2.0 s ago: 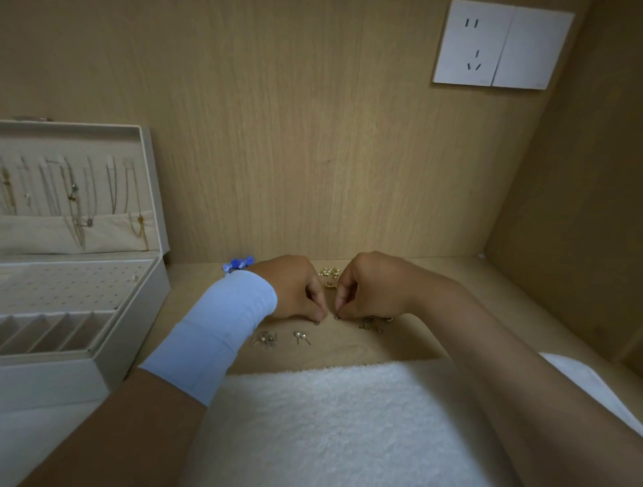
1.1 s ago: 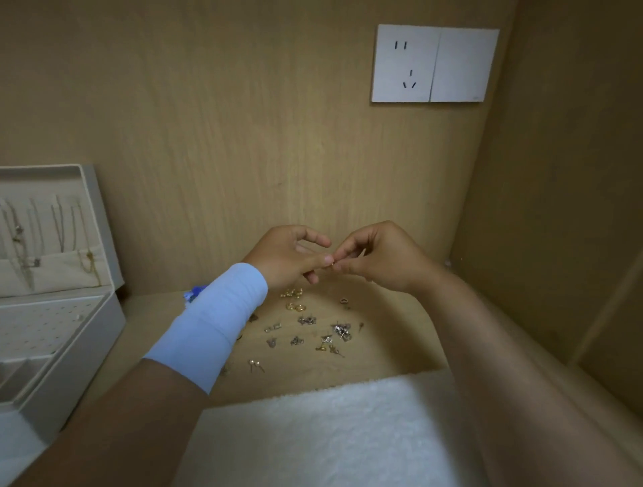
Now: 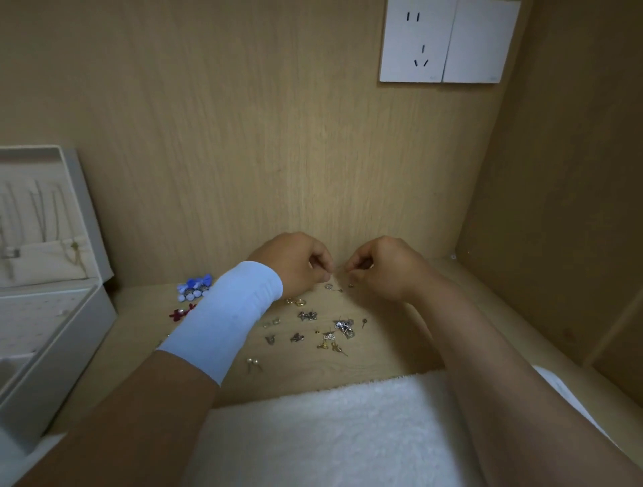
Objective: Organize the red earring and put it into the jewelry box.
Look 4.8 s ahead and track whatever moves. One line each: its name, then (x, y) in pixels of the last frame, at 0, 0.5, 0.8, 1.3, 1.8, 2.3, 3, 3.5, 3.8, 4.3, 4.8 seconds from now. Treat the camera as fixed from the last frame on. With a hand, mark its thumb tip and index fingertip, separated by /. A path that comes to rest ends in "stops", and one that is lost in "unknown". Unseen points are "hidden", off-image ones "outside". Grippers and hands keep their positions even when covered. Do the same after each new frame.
silver heart earring: (343, 325) (343, 325) (343, 325) (343, 325) (343, 325) (347, 330) (326, 278) (315, 279) (315, 287) (298, 288) (289, 325)
left hand: (329, 274)/(334, 272) (336, 330)/(335, 330) (325, 280)/(323, 282) (335, 298)/(335, 300) (344, 303)/(339, 303) (328, 307)/(333, 306) (318, 292)/(323, 270) (314, 283)/(317, 274) (315, 289)/(318, 288) (301, 280)/(301, 286) (285, 319)/(288, 324)
right hand: (349, 273)/(347, 274) (341, 307)/(336, 307) (334, 319)/(333, 317) (348, 296)/(350, 298) (345, 308)/(342, 299) (345, 336)/(339, 326) (327, 272)/(328, 281) (335, 313)/(345, 309) (337, 341)/(364, 327) (336, 314)/(327, 309) (298, 333)/(293, 326)

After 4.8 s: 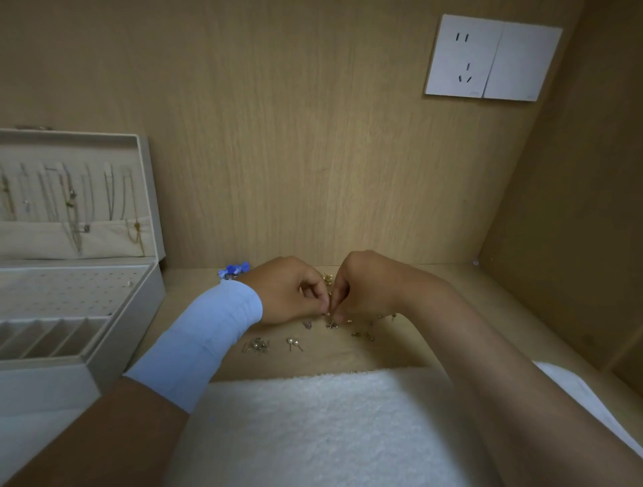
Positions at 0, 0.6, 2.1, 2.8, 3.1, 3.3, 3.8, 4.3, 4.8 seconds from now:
silver heart earring: (327, 312) (323, 327) stops
left hand: (323, 306)/(326, 310) (325, 320)/(324, 325) (338, 279)/(336, 282) (281, 320)/(284, 325) (290, 322)/(287, 320) (303, 281)/(305, 287) (352, 269)/(365, 279) (380, 275)/(393, 284) (371, 265)/(380, 262)
right hand: (335, 319)/(330, 314) (354, 298)/(349, 293) (380, 264)/(377, 264) (296, 327)/(295, 323) (305, 312)/(304, 312) (365, 264)/(361, 267) (393, 276)/(375, 282) (389, 272)/(371, 271) (381, 269)/(382, 272)

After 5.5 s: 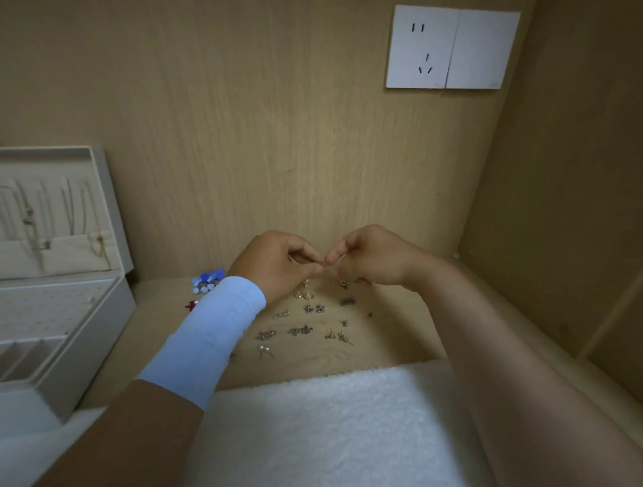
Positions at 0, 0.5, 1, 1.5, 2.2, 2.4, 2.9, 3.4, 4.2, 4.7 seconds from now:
small silver stud earring: (370, 314) (370, 314) (370, 314) (370, 314) (371, 320) (370, 321) (366, 322) (324, 241) (268, 259) (215, 276)
small stud earring: (347, 340) (347, 340) (347, 340) (347, 340) (350, 339) (350, 343) (331, 275) (319, 245) (248, 251) (206, 281)
left hand: (324, 268)/(325, 265) (309, 267)/(317, 268) (335, 287)/(335, 286) (346, 311)/(345, 312) (359, 330)/(362, 325) (358, 340)/(361, 335) (330, 277)/(333, 274) (315, 241)/(322, 242) (245, 248)/(250, 250) (206, 281)/(214, 271)
right hand: (334, 274)/(328, 266) (345, 325)/(342, 312) (354, 309)/(344, 298) (352, 314)/(345, 307) (367, 323)/(367, 313) (365, 324)/(367, 311) (369, 324)/(373, 315) (326, 245)/(324, 242) (273, 263)/(275, 260) (229, 291)/(220, 276)

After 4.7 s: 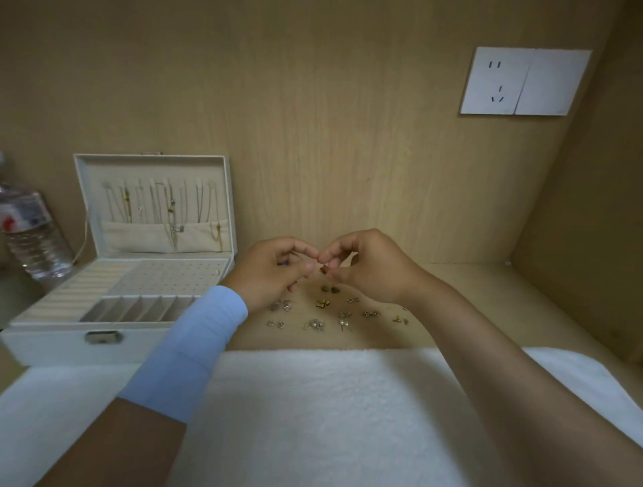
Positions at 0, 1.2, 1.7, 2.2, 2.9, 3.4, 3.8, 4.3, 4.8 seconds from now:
small silver stud earring: (320, 261) (200, 282) (196, 286) (204, 287) stops
small stud earring: (314, 264) (168, 249) (164, 251) (173, 246) (173, 249) (203, 281) stops
left hand: (313, 264)/(319, 257) (163, 246)/(172, 247) (158, 247)/(165, 247) (166, 243)/(174, 242) (172, 247)/(180, 248) (188, 284)/(193, 278) (188, 282)/(194, 277) (197, 273)/(200, 266) (357, 272)/(364, 273)
right hand: (327, 274)/(320, 262) (205, 281)/(201, 283) (201, 284)/(195, 287) (193, 254)/(187, 237) (176, 250)/(173, 243) (205, 280)/(202, 279) (206, 278)/(203, 282) (222, 265)/(219, 267) (382, 275)/(377, 274)

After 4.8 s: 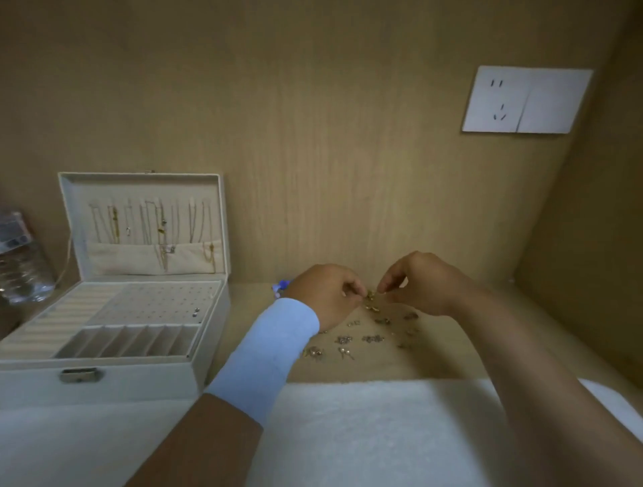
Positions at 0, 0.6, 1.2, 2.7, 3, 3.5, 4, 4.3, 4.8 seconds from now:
silver flower earring: (386, 321) (388, 317) (382, 270) (169, 284) (177, 292) (156, 291) (116, 290) (113, 296) (120, 298)
silver flower earring: (379, 321) (382, 319) (374, 268) (159, 275) (151, 268) (106, 250) (97, 258) (99, 259) (109, 262)
left hand: (359, 296)/(366, 297) (382, 315)/(383, 317) (375, 268)/(378, 274) (150, 270)/(150, 274) (144, 267)/(142, 269) (88, 248)/(98, 250) (82, 257)/(90, 259) (84, 256)/(91, 260) (92, 260)/(102, 263)
right hand: (385, 297)/(380, 297) (388, 319)/(387, 317) (381, 274)/(380, 265) (169, 286)/(169, 281) (175, 295)/(175, 292) (154, 291)/(156, 289) (114, 294)/(115, 291) (112, 294)/(116, 296) (109, 279)/(107, 260)

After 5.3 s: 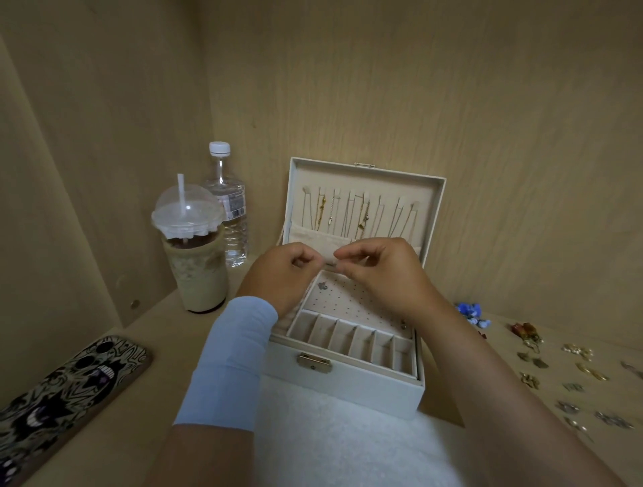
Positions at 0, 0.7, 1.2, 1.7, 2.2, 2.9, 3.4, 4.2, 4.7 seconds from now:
silver flower earring: (332, 264) (324, 288) (329, 291) (329, 291) (329, 291) (329, 291) (329, 291) hidden hidden
gold stud earring: outside outside outside outside outside outside outside (408, 273) (373, 272)
gold stud earring: outside outside outside outside outside outside outside (417, 272) (380, 272)
left hand: (319, 260)/(325, 264) (317, 278)/(324, 280) (315, 273)/(326, 266) (542, 320)/(555, 318) outside outside outside (409, 274)/(416, 279) (369, 271)/(376, 263)
right hand: (337, 266)/(336, 257) (326, 288)/(327, 287) (339, 274)/(330, 273) (568, 316)/(556, 312) outside outside outside (423, 277)/(417, 268) (385, 271)/(379, 276)

